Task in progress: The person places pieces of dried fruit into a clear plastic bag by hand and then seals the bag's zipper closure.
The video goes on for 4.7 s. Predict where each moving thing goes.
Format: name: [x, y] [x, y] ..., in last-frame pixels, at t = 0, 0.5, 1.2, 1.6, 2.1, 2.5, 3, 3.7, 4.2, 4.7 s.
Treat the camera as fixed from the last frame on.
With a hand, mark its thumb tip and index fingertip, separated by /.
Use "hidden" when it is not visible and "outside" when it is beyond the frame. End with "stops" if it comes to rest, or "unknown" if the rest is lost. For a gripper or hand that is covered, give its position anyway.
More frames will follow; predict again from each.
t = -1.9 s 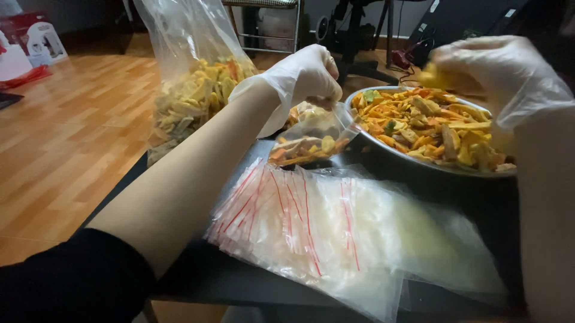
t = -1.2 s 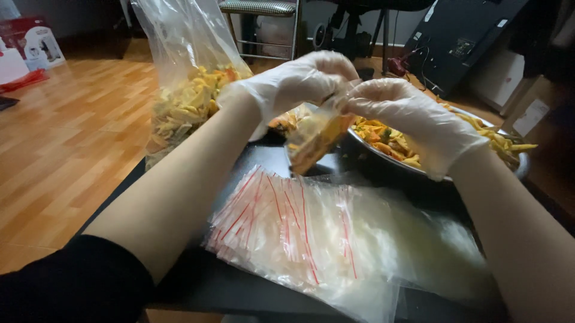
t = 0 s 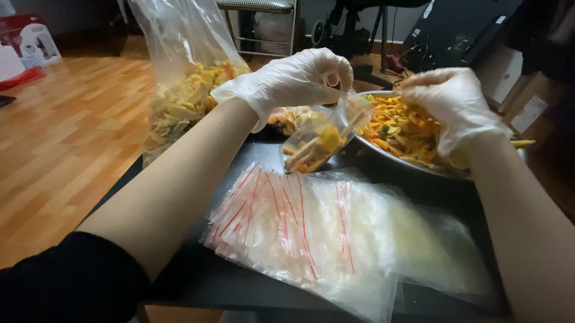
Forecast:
small zip bag of dried fruit: [325, 135] [323, 137] [309, 139] [310, 141] [315, 140] [319, 138] stops
handful of dried fruit pieces: [406, 92] [374, 76] [338, 120] hidden hidden hidden hidden hidden hidden hidden
handful of dried fruit pieces: hidden hidden hidden hidden hidden hidden hidden [394, 110] [417, 86] [382, 104]
left hand: [338, 96]/[346, 98] [347, 96]/[353, 100] [334, 95]/[341, 97] [341, 98]/[345, 100] [341, 97]/[344, 102] [345, 98]/[347, 100] [344, 98]/[348, 103] [351, 101]/[355, 105] [349, 101]/[350, 105] [346, 99]/[348, 102]
right hand: [396, 91]/[399, 86] [386, 57]/[387, 58] [347, 111]/[341, 106] [373, 54]/[342, 89] [383, 149]/[365, 111] [390, 134]/[381, 115] [399, 100]/[395, 97] [392, 128]/[392, 111] [412, 96]/[412, 92] [367, 124]/[370, 94]

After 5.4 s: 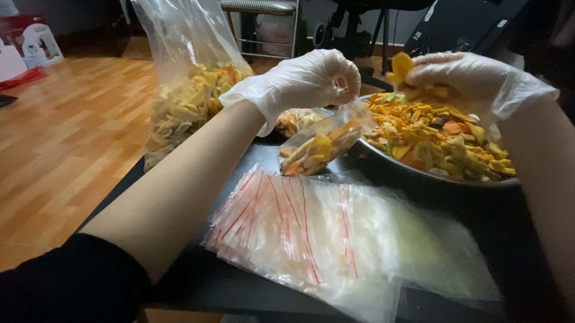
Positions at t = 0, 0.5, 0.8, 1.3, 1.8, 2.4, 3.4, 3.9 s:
small zip bag of dried fruit: [324, 141] [328, 139] [325, 142] [324, 140] [333, 135] [319, 132] [323, 137] [318, 130]
handful of dried fruit pieces: [413, 77] [389, 104] [379, 111] [362, 113] [363, 109] hidden hidden hidden
yellow dried fruit slices: hidden hidden hidden [373, 181] [373, 181] [374, 179] [397, 77] hidden
left hand: [349, 99]/[353, 105] [354, 95]/[358, 98] [361, 100]/[366, 104] [357, 95]/[362, 98] [365, 90]/[366, 90] [342, 80]/[339, 82] [347, 93]/[348, 96] [326, 76]/[327, 83]
right hand: [409, 82]/[398, 73] [384, 101]/[373, 107] [374, 106]/[367, 108] [370, 103]/[367, 108] [367, 96]/[362, 101] [381, 177]/[380, 165] [401, 81]/[403, 83] [348, 105]/[340, 106]

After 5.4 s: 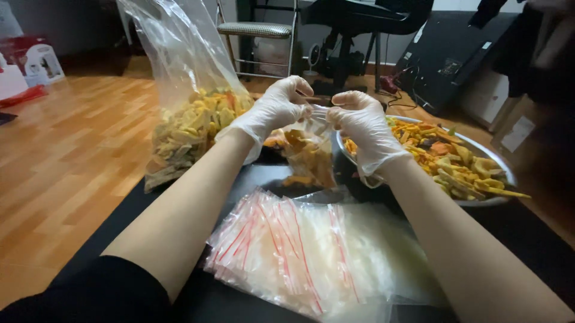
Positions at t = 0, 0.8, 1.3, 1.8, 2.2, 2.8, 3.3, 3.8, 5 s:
left hand: [311, 110]/[312, 93] [308, 117]/[313, 102] [321, 115]/[323, 97] [300, 117]/[304, 104] [290, 117]/[295, 104] [295, 108]/[292, 92] [301, 106]/[296, 91] [310, 107]/[304, 91] [297, 107]/[294, 86]
right hand: [327, 114]/[331, 101] [322, 106]/[321, 108] [319, 114]/[320, 114] [330, 116]/[332, 117] [337, 118]/[335, 120] [336, 111]/[332, 109] [332, 110]/[327, 110] [327, 112]/[324, 111] [336, 113]/[336, 116]

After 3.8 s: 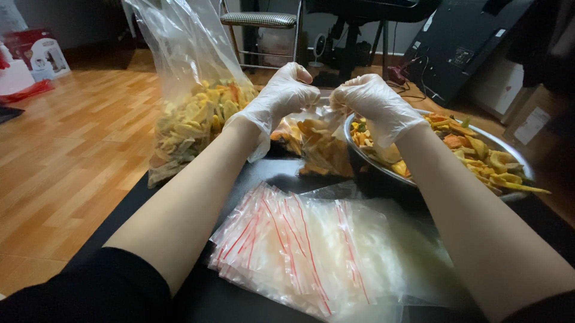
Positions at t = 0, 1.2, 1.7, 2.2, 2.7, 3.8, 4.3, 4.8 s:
small zip bag of dried fruit: [324, 135] [325, 137] [327, 136] [327, 137] [327, 136] [323, 121] [294, 88] [296, 110]
left hand: [317, 99]/[310, 82] [303, 99]/[301, 77] [310, 101]/[301, 77] [320, 99]/[302, 78] [315, 93]/[301, 76] [326, 112]/[315, 109] [306, 85]/[311, 71] [307, 104]/[318, 97]
right hand: [335, 103]/[332, 103] [344, 105]/[344, 108] [338, 106]/[337, 108] [336, 105]/[329, 100] [335, 102]/[328, 100] [345, 85]/[349, 89] [369, 67]/[364, 66] [373, 68]/[366, 69]

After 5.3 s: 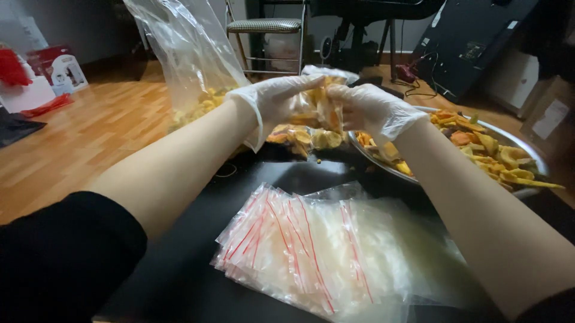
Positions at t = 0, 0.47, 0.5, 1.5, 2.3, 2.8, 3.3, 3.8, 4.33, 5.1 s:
small zip bag of dried fruit: [321, 100] [319, 109] [320, 108] [298, 130] [293, 134] stops
empty clear zip bag: hidden hidden hidden hidden hidden [318, 127] [333, 122] [351, 94] [355, 86] [356, 79]
stack of empty red-striped zip bags: [333, 252] [333, 252] [333, 252] [333, 252] [333, 252] [333, 252] [333, 252] [333, 252] [332, 241] [344, 255]
left hand: [331, 78]/[330, 86] [336, 90]/[328, 100] [333, 91]/[325, 100] [310, 116]/[304, 116] [350, 264]/[349, 220] [304, 119]/[306, 118] [311, 57]/[328, 86] [283, 176]/[291, 176] [307, 205]/[360, 189] [381, 207]/[374, 190]
right hand: [326, 89]/[327, 98] [324, 102]/[334, 102] [323, 102]/[331, 101] [363, 72]/[352, 82] [361, 73]/[353, 79] [357, 76]/[353, 85] [314, 75]/[315, 89] [359, 90]/[355, 74] [363, 80]/[361, 67] [365, 77]/[365, 61]

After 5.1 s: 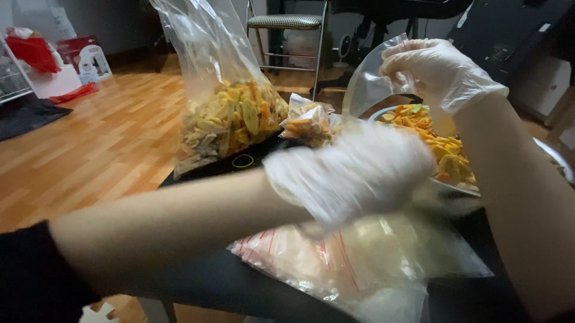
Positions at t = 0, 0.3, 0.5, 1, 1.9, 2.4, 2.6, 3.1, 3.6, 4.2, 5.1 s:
empty clear zip bag: [373, 76] [374, 78] [372, 77] [366, 81] [355, 106] [347, 106] [334, 104] [333, 107] stops
stack of empty red-striped zip bags: [350, 251] [357, 250] [349, 250] [344, 247] [327, 236] stops
left hand: [391, 205]/[385, 188] [350, 200]/[354, 201] [425, 230]/[400, 229] [377, 241]/[375, 226] [377, 81]/[362, 96] [351, 79]/[339, 86] [328, 86]/[323, 89] [328, 82]/[320, 86] [323, 81]/[319, 88] [328, 83]/[324, 90] [325, 85]/[325, 93]
right hand: [382, 73]/[384, 58] [385, 73]/[383, 58] [383, 74]/[382, 58] [381, 77]/[380, 61] [349, 84]/[353, 95] [343, 82]/[345, 81] [332, 82]/[331, 84] [325, 78]/[328, 83] [326, 80]/[328, 87] [323, 82]/[329, 85] [319, 83]/[332, 88]

